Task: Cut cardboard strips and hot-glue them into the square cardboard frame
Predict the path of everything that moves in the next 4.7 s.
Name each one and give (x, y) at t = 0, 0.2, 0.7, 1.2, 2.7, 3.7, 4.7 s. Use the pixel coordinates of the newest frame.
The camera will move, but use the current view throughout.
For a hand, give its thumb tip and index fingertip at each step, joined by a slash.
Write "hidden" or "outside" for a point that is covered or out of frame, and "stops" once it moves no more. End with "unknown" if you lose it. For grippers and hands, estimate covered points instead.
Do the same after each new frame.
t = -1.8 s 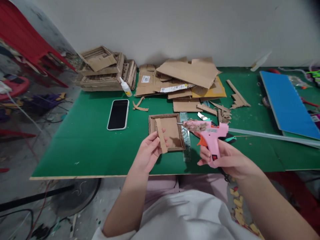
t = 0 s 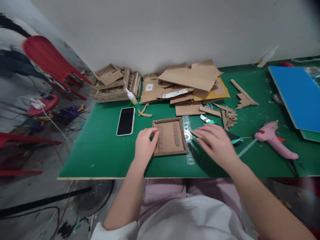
left hand: (158, 133)/(159, 132) (146, 134)/(148, 132) (147, 135)/(150, 134) stops
right hand: (201, 140)/(197, 131) (176, 140)/(173, 133) (176, 142)/(173, 136) (176, 142)/(173, 136) (177, 140)/(173, 136) (180, 135)/(175, 131) (178, 140)/(174, 136)

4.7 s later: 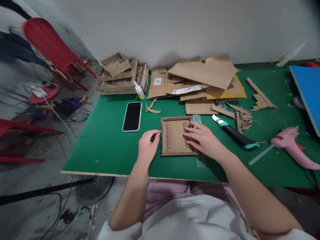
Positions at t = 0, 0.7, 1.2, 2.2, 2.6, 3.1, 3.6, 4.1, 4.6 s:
thin plain cardboard strip: hidden hidden (211, 139) (182, 144) stops
left hand: (158, 134)/(161, 133) (158, 134)/(161, 133) (158, 134)/(161, 132) (157, 134)/(160, 132) (157, 134)/(160, 132) (158, 134)/(161, 132) (158, 134)/(160, 132) (176, 145)/(175, 139) (176, 144)/(175, 141)
right hand: (189, 141)/(184, 135) (192, 137)/(188, 132) (214, 142)/(214, 137) (188, 145)/(186, 144) (189, 144)/(186, 144) (189, 144)/(188, 144) (189, 144)/(186, 143) (187, 144)/(185, 141) (190, 144)/(187, 139)

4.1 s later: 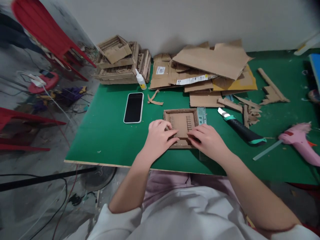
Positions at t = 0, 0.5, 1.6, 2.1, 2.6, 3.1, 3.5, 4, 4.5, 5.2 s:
thin plain cardboard strip: (185, 136) (186, 136) (185, 136) (185, 136) (190, 141) (222, 150) (233, 152) stops
left hand: (178, 138)/(178, 132) (179, 138)/(178, 134) (180, 138)/(178, 135) (165, 124)/(167, 124) (164, 126)/(167, 125) (212, 172)/(218, 168) (226, 163)/(230, 156) (226, 158)/(229, 153) (228, 155)/(225, 154) (231, 158)/(230, 156)
right hand: (190, 137)/(188, 135) (194, 138)/(190, 132) (192, 138)/(189, 134) (193, 137)/(190, 134) (203, 140)/(200, 136) (233, 154)/(229, 148) (266, 157)/(260, 151) (263, 153)/(258, 148) (265, 128)/(258, 124) (237, 130)/(234, 116)

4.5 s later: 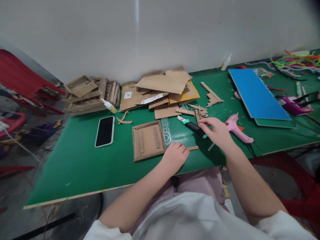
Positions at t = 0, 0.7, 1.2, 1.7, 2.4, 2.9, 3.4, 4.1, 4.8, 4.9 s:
black and teal utility knife: (193, 127) (191, 126) (220, 134) (237, 168) (216, 180) (215, 180) (215, 180) (214, 179) (214, 181) (214, 181)
left hand: (187, 153)/(186, 152) (190, 154)/(190, 153) (189, 155)/(190, 149) (181, 159)/(182, 154) (192, 170)/(195, 162) (193, 169)/(195, 162) (193, 169)/(195, 161) (189, 152)/(188, 151) stops
right hand: (202, 125)/(198, 123) (192, 130)/(188, 120) (225, 126)/(218, 118) (222, 159)/(216, 152) (204, 169)/(198, 161) (202, 169)/(197, 161) stops

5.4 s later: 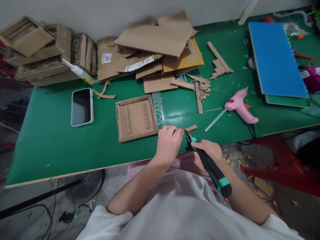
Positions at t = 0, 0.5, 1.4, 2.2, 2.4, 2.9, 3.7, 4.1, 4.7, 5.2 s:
black and teal utility knife: (208, 164) (208, 166) (207, 166) (208, 167) (210, 168) (205, 168) (214, 168) (213, 170) (208, 172) (204, 170)

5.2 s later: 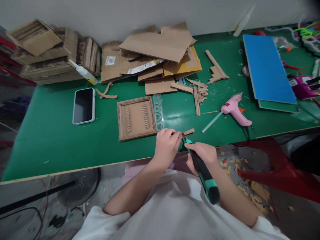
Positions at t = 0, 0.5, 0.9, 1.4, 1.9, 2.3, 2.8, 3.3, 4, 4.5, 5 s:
black and teal utility knife: (201, 168) (205, 165) (201, 166) (206, 164) (203, 165) (203, 165) (203, 165) (202, 162) (203, 166) (202, 168) (202, 169)

